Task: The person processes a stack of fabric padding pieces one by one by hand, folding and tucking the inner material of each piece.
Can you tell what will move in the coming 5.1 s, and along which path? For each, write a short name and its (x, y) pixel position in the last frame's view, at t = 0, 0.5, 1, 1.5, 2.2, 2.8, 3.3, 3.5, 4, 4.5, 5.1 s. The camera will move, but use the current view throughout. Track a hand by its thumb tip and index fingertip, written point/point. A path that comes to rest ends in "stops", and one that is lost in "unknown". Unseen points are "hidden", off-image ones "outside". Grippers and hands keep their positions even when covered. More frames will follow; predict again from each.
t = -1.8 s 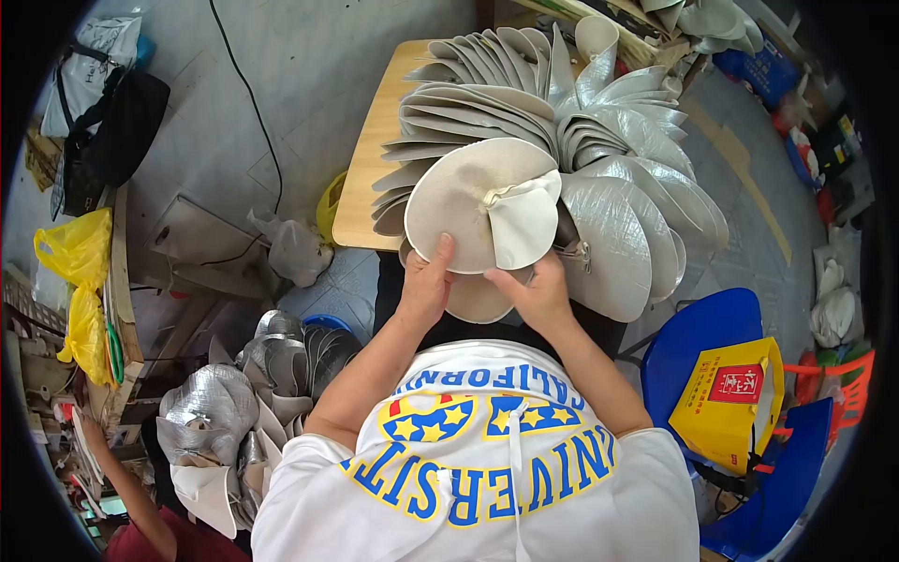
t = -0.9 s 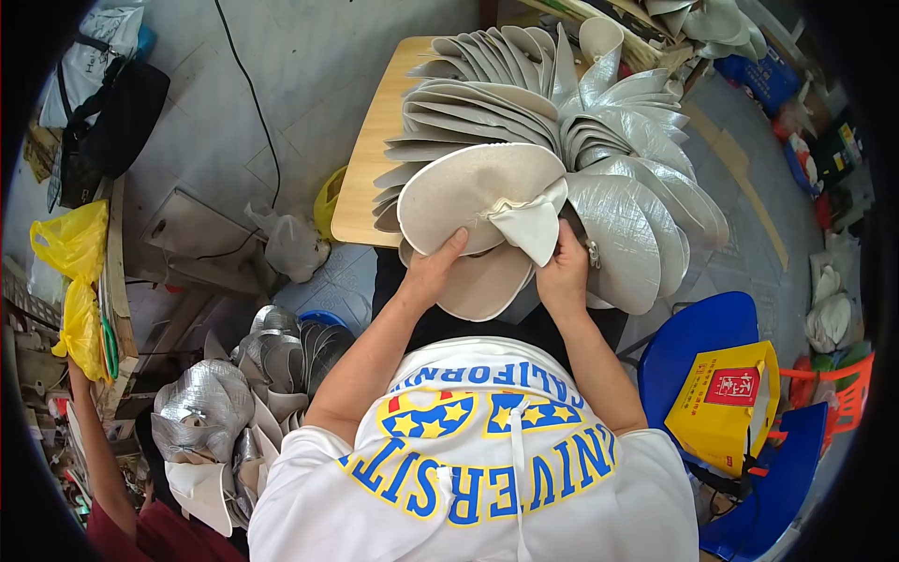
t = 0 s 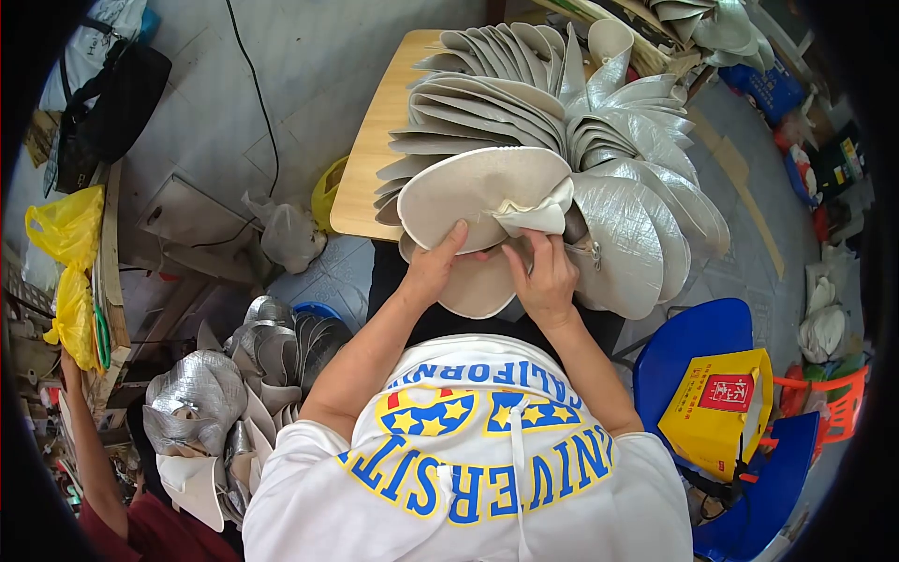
beige fabric padding piece: (486, 200) (487, 198) (490, 206) (491, 214) (494, 235) (484, 226) stops
left hand: (461, 222)/(472, 207) (463, 223)/(467, 206) (467, 231)/(470, 208) (459, 223)/(470, 208) (488, 286)/(484, 253) (478, 259)/(480, 247) stops
right hand: (509, 246)/(525, 225) (524, 233)/(527, 227) (511, 240)/(520, 230) (504, 247)/(514, 233) (518, 274)/(525, 274) (405, 438)/(400, 435) (458, 543)/(438, 533) outside (528, 539)/(517, 529) outside outside

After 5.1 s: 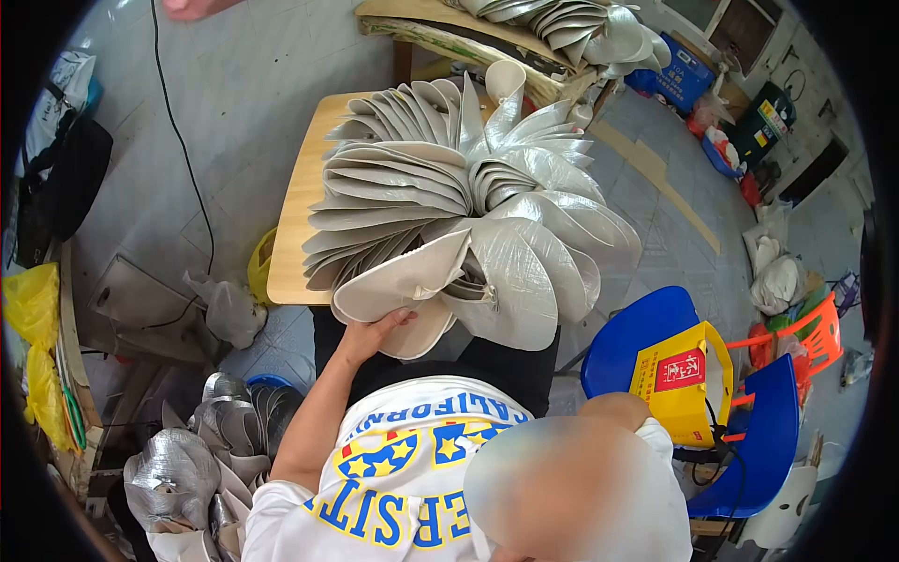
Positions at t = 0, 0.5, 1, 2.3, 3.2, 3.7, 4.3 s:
beige fabric padding piece: (405, 280) (406, 276) (415, 268) (424, 267) (422, 270) (421, 272) (413, 274)
right hand: outside outside (624, 502)/(608, 490) (646, 306)/(636, 317) (685, 391)/(627, 385) (656, 370)/(617, 355) (684, 379)/(634, 387)

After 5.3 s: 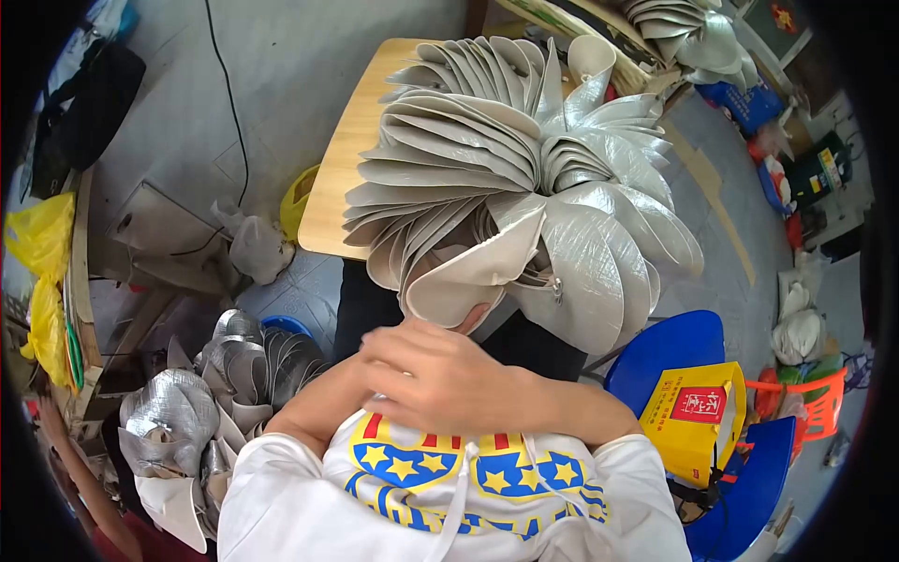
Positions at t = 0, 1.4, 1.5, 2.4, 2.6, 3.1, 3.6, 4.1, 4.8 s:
beige fabric padding piece: (475, 275) (513, 279) (502, 296) stops
beige fabric padding piece: hidden (429, 259) (421, 262) (420, 275) (417, 275) (426, 271) (424, 264) (416, 264) (411, 271)
left hand: (479, 315)/(486, 283) (394, 285)/(397, 262) (384, 299)/(380, 275) (392, 306)/(400, 308) (400, 311)/(409, 311) (415, 318)/(424, 324) (423, 313)/(428, 321) (421, 313)/(418, 325) (417, 318)/(413, 327)
right hand: (376, 402)/(372, 379) (510, 311)/(506, 293) (486, 328)/(477, 310) (457, 298)/(456, 280) (424, 320)/(421, 304) (423, 328)/(423, 313) (436, 317)/(433, 310) (429, 312)/(431, 308) (425, 321)/(426, 314)

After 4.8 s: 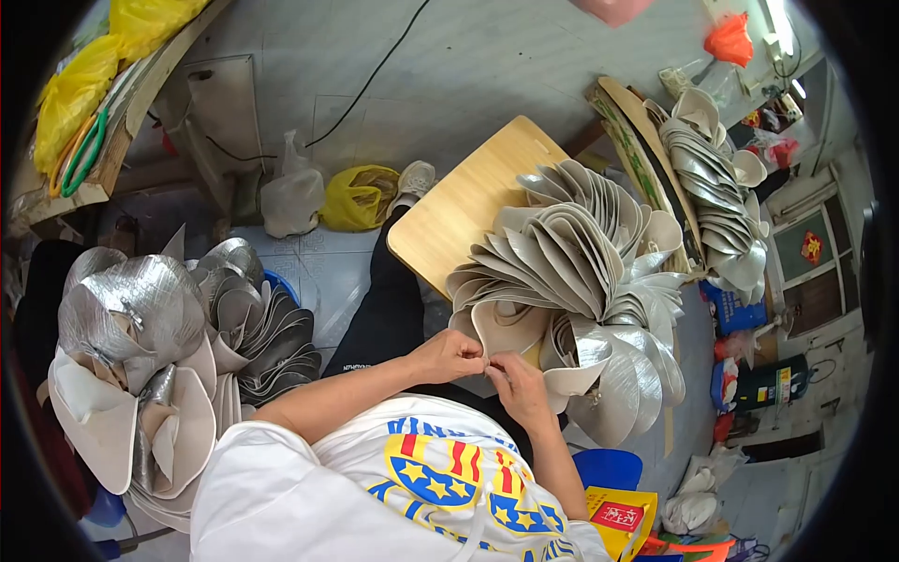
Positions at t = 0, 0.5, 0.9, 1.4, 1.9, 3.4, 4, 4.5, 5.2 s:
beige fabric padding piece: (507, 327) (504, 338) (518, 331) (541, 341) (524, 361) (549, 351) (592, 316) (575, 330) (559, 349)
left hand: (484, 365)/(470, 370) (473, 372)/(460, 374) (495, 338)/(498, 322) (536, 363)/(525, 356) (510, 362)/(498, 363) (557, 344)/(557, 345) (582, 362)/(580, 308) (560, 354)/(546, 355) (517, 361)/(517, 368)
right hand: (491, 370)/(495, 365) (538, 348)/(543, 349) (521, 359)/(526, 357) (537, 353)/(547, 349) (549, 340)/(556, 353) (562, 345)/(569, 343) (605, 316)/(594, 307) (595, 320)/(580, 316) (590, 336)/(596, 337)

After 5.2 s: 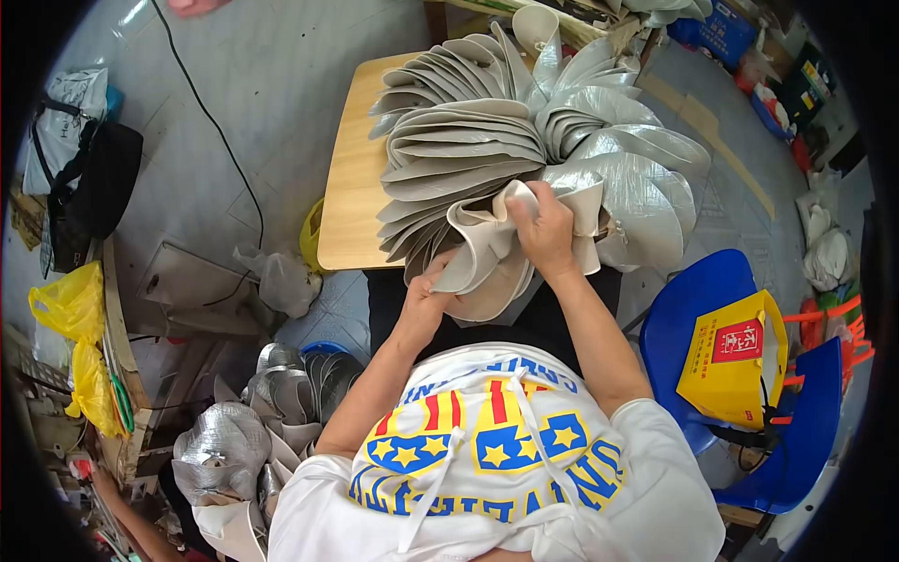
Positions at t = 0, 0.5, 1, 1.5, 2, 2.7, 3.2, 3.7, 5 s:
beige fabric padding piece: (485, 239) (493, 242) (487, 246) (484, 263) (493, 267) (475, 278) (477, 278) (486, 273) (471, 228)
left hand: (461, 280)/(468, 285) (488, 285)/(481, 277) (484, 297)/(485, 291) (470, 311)/(478, 294) (466, 301)/(465, 262) (469, 260)/(473, 254) (465, 251)/(468, 256) (481, 247)/(475, 253) (464, 254)/(461, 237)
right hand: (508, 199)/(524, 192) (503, 237)/(501, 226) (499, 227)/(495, 219) (506, 263)/(506, 238) (509, 285)/(521, 246) (475, 250)/(490, 246) (503, 257)/(504, 269) (488, 259)/(501, 257) (511, 167)/(494, 174)

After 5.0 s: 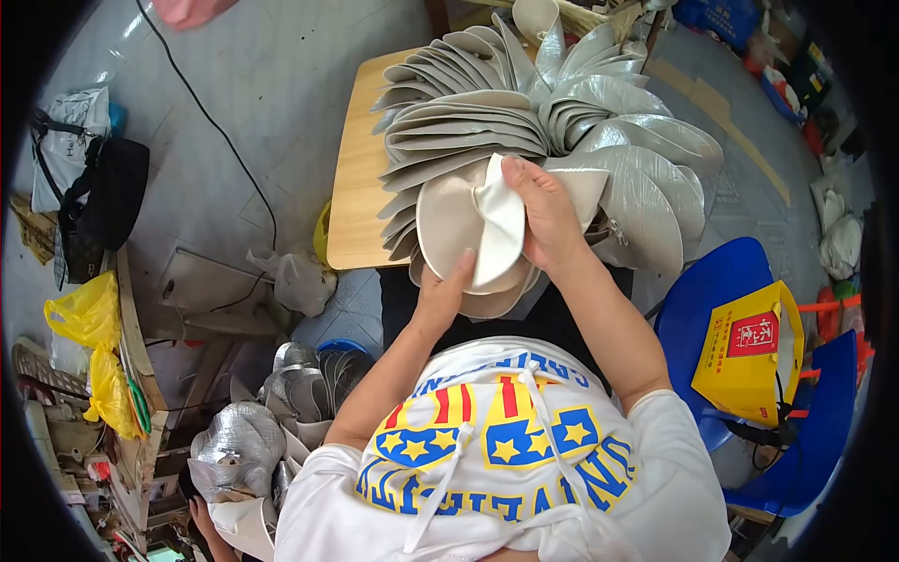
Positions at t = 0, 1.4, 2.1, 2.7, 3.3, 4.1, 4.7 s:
beige fabric padding piece: (583, 197) (583, 197) (583, 197) (583, 197) (583, 197) (567, 218) (549, 213)
beige fabric padding piece: (472, 225) (464, 237) (474, 249) (493, 259) (538, 244) (545, 235) (519, 228)
fanned stack of silver-beige padding pieces: (541, 135) (541, 135) (541, 135) (541, 135) (541, 135) (521, 123) (508, 128)
left hand: (468, 251)/(465, 233) (438, 254)/(445, 234) (449, 272)/(465, 249) (486, 298)/(500, 278) (527, 326)/(540, 276) (423, 219)/(415, 214) (414, 281)/(392, 262)
right hand: (508, 162)/(491, 169) (522, 265)/(510, 252) (501, 234)/(513, 227) (493, 208)/(486, 213) (458, 330)/(446, 309) (541, 228)/(543, 203) (500, 297)/(493, 277)

